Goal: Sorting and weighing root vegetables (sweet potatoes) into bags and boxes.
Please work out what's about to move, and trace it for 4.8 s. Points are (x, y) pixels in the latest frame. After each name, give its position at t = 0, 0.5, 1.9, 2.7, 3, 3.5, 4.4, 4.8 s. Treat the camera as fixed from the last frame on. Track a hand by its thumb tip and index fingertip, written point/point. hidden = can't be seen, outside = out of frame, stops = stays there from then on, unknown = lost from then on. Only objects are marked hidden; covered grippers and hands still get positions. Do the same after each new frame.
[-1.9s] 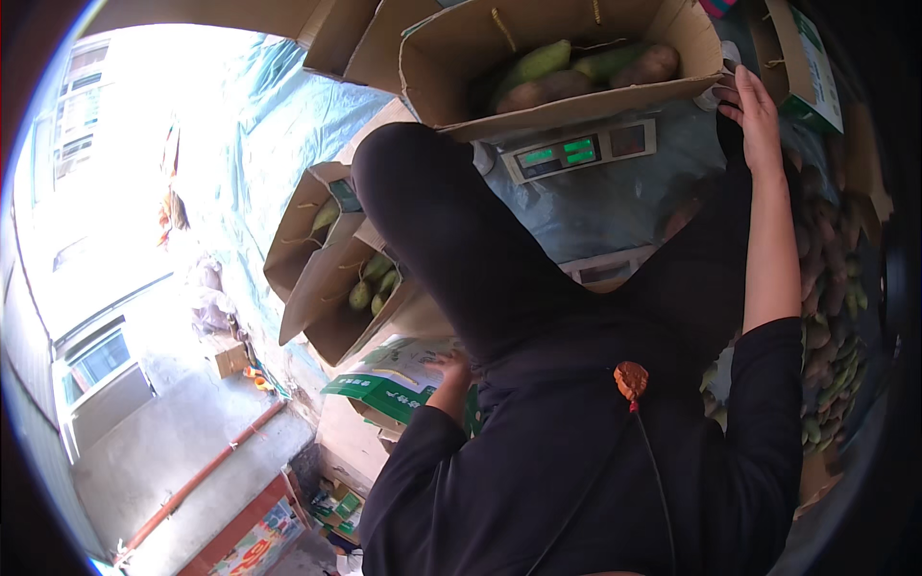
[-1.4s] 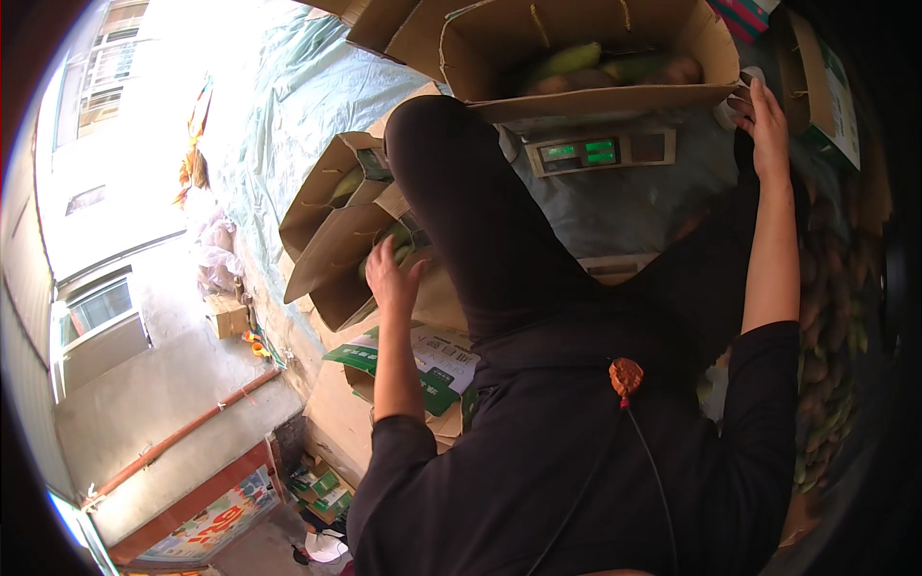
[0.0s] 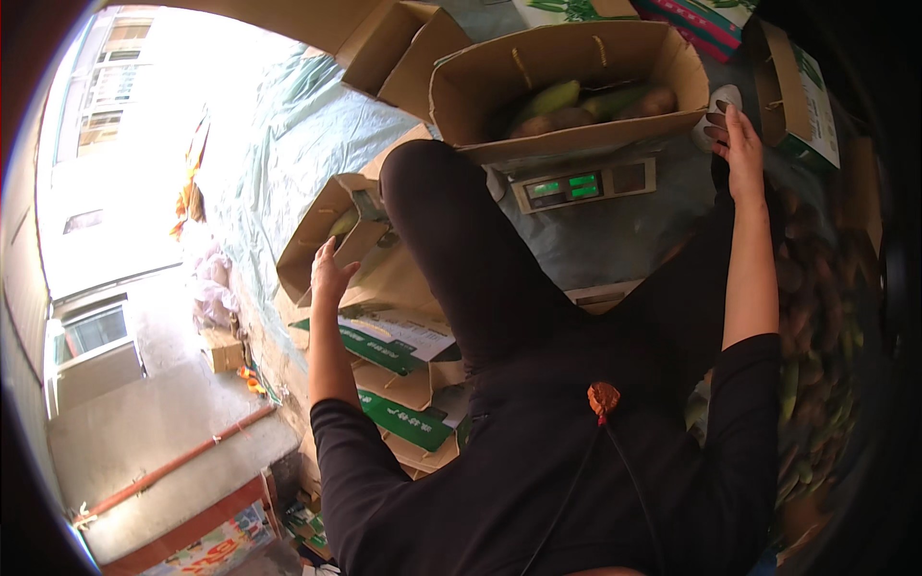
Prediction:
open cardboard gift box of green and brown root vegetables: (569, 89) (618, 91) (572, 86) (572, 87) (560, 90) (555, 86) (467, 86) (331, 160)
cardboard gift box of green radishes: (331, 233) (334, 248) (380, 294) stops
left hand: (353, 260)/(337, 235) (374, 229)/(359, 241) (410, 97)/(401, 84) (438, 102)/(428, 103) (424, 103)/(410, 94) (421, 106)/(413, 99) (337, 131)/(333, 141) (265, 212)/(263, 213)
right hand: (735, 109)/(722, 106) (714, 107)/(709, 107) (705, 99)/(703, 97) (687, 91)/(693, 90) (680, 81)/(690, 85) (679, 77)/(674, 75) (590, 35)/(608, 40) (412, 108)/(417, 104)

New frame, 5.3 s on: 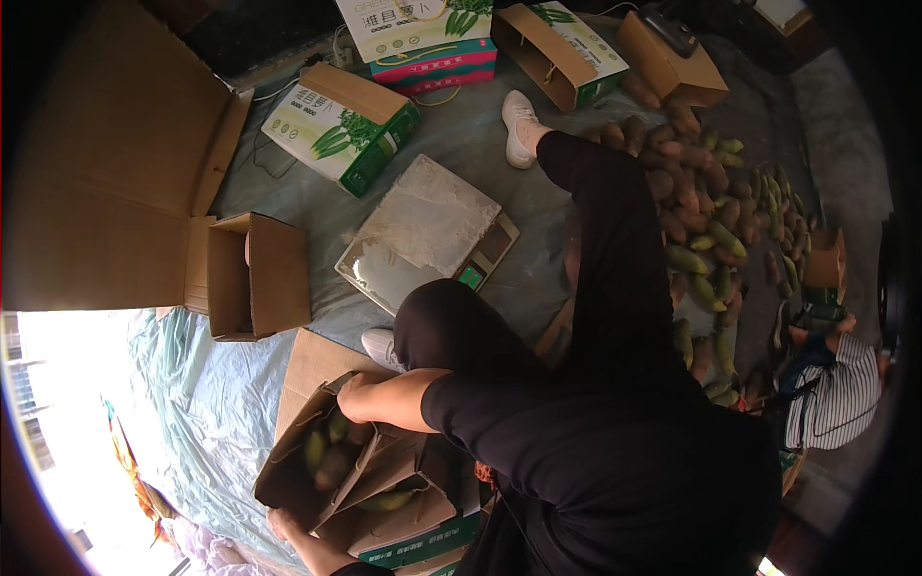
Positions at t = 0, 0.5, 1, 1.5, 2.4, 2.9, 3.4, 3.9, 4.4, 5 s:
open cardboard gift box of green and brown root vegetables: (320, 454) (315, 450) (328, 426) stops
large reddish sweet potato: (641, 91) (641, 91) (641, 91) (641, 91) (634, 80) (636, 75) (636, 75) (636, 75) (635, 79) (680, 104)
left hand: (278, 513)/(281, 512) (272, 489)/(263, 488) (292, 307)/(287, 291) (406, 242)/(407, 229) (377, 259)/(377, 254) (362, 269)/(359, 267) (356, 258)/(354, 258) (329, 290)/(326, 289) (318, 321)/(315, 320) (347, 263)/(342, 259)
right hand: (364, 408)/(354, 390) (266, 347)/(274, 332) (569, 107)/(567, 108) (640, 133)/(640, 135) (639, 107)/(651, 100) (648, 94)/(651, 102) (648, 107)/(649, 108) (637, 97)/(643, 105) (638, 98)/(635, 105) (691, 135)/(678, 136)

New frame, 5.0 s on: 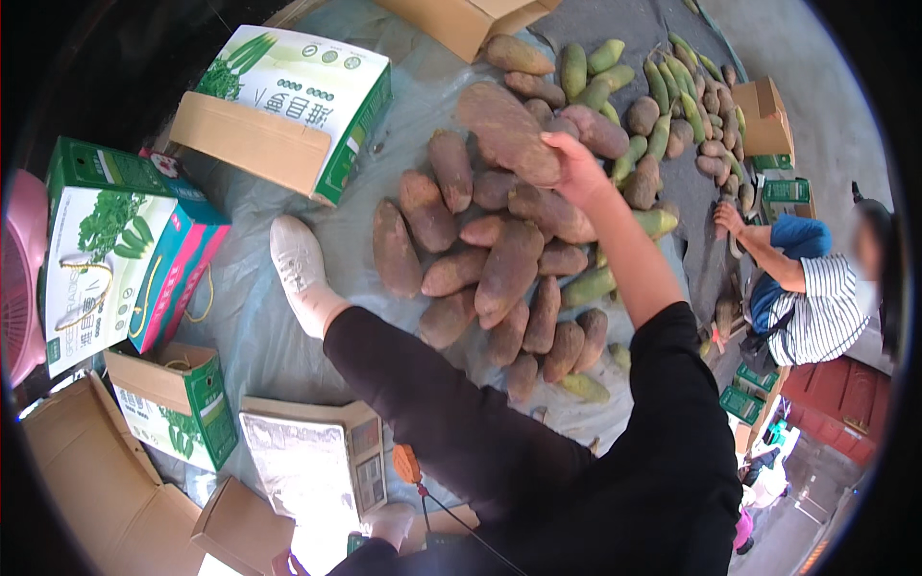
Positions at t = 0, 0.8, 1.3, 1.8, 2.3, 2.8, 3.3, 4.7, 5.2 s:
green and white gift box with yellow rope handles: (282, 112) (282, 112) (282, 112) (280, 103) (384, 27) (206, 474) (297, 564) (289, 515) (287, 515)
large reddish sweet potato: (507, 132) (564, 296) (567, 295) (569, 295) stops
left hand: (283, 543)/(277, 537) (300, 575)/(295, 570) (306, 571)/(301, 565) (306, 574)/(301, 568) outside/(297, 575) outside outside (329, 564)/(317, 557) (327, 566)/(315, 557)
right hand: (549, 134)/(526, 137) (574, 279)/(584, 261) (305, 203)/(286, 150) (361, 75)/(351, 55) outside (220, 533)/(116, 402) (248, 555)/(213, 540) (590, 323)/(590, 316) (565, 294)/(582, 278)

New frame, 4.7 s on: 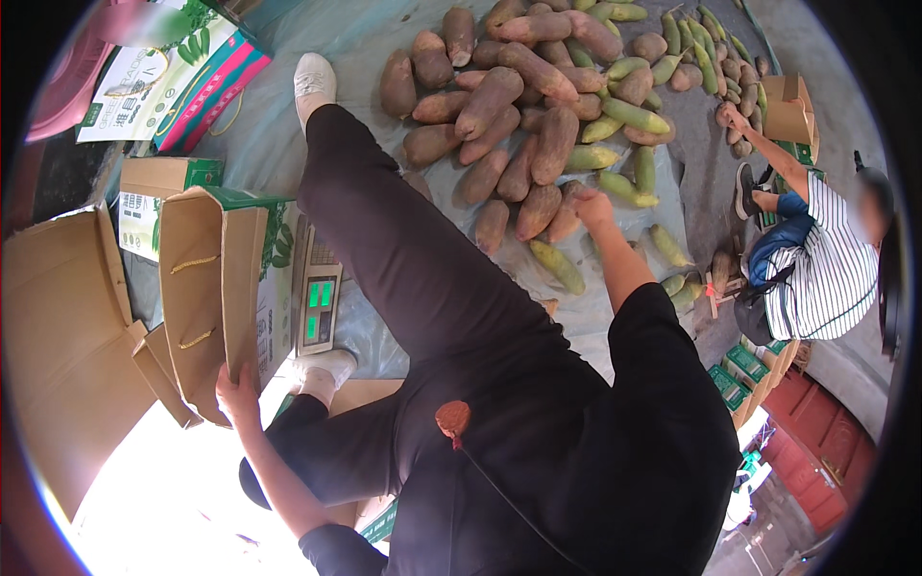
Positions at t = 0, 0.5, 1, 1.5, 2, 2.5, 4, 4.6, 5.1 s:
large reddish sweet potato: (555, 144) (552, 141) (548, 125) (149, 198) (234, 345) hidden hidden hidden hidden
tapered reddish sweet potato: (519, 168) (519, 168) (519, 168) (519, 168) (519, 168) (519, 168) (519, 168) (517, 173) (502, 107)
left hand: (243, 366)/(236, 358) (240, 368)/(234, 358) (248, 368)/(241, 358) (254, 368)/(243, 360) (258, 374)/(256, 370) (259, 378)/(254, 374) (250, 377)/(245, 371) (252, 381)/(247, 375) (260, 378)/(255, 369)
right hand: (574, 200)/(575, 197) (547, 152)/(569, 153) (548, 137)/(551, 139) (220, 185)/(180, 139) (232, 321)/(226, 316) (216, 359)/(214, 360) (534, 167)/(541, 157) (515, 161)/(554, 156) (508, 108)/(530, 79)

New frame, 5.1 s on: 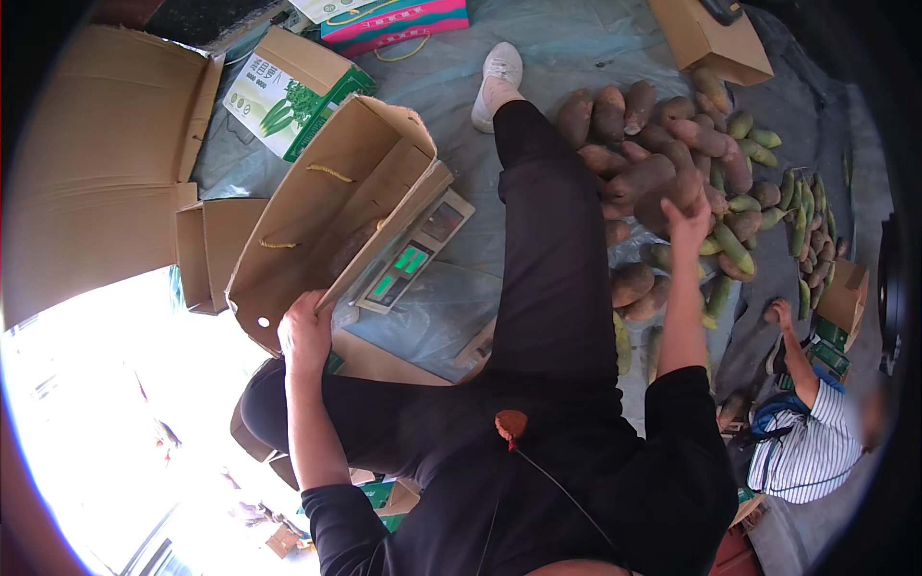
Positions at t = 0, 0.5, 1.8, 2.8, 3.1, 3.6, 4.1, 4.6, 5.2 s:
green and white gift box with yellow rope handles: (337, 219) (310, 249) (328, 224) (335, 220) (333, 220) (341, 221) (338, 213) (326, 214) (329, 226)
tapered reddish sweet potato: (668, 199) (281, 162) hidden hidden hidden hidden hidden hidden hidden
long thick sweet potato: (638, 180) (638, 180) (638, 180) (639, 179) (641, 184) (684, 149) (572, 67) (289, 255) hidden
right hand: (666, 200)/(690, 185) (326, 181)/(293, 127) (313, 193)/(293, 177) (630, 171)/(651, 198) (642, 178)/(650, 191) (701, 163)/(680, 142) (611, 82)/(572, 31) (323, 257)/(315, 238) (266, 244)/(245, 217)

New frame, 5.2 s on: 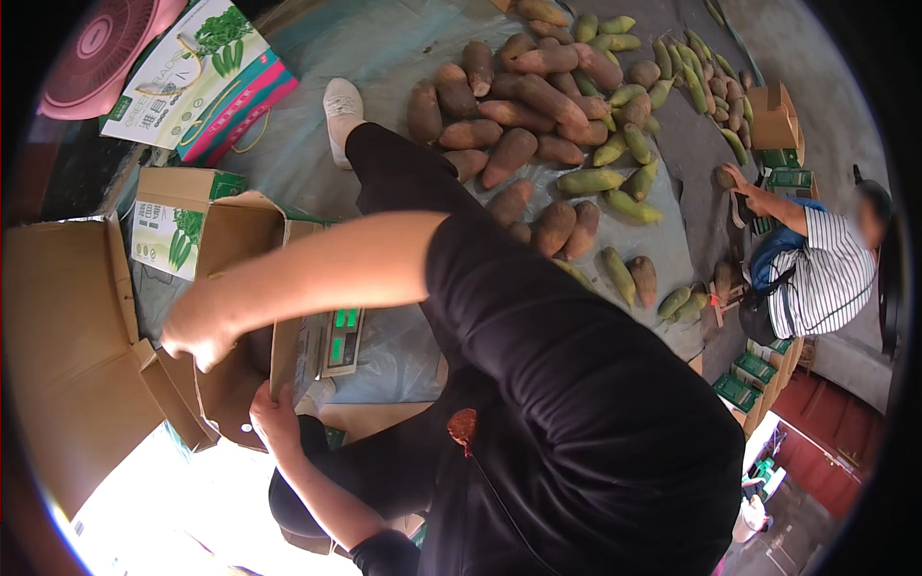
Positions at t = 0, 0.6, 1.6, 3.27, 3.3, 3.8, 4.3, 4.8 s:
right hand: (205, 366)/(181, 352) (569, 158)/(572, 150) (574, 215)/(598, 205) (515, 146)/(520, 137) (535, 159)/(540, 152) (559, 255)/(564, 248) (554, 248)/(563, 237) (548, 243)/(562, 232)

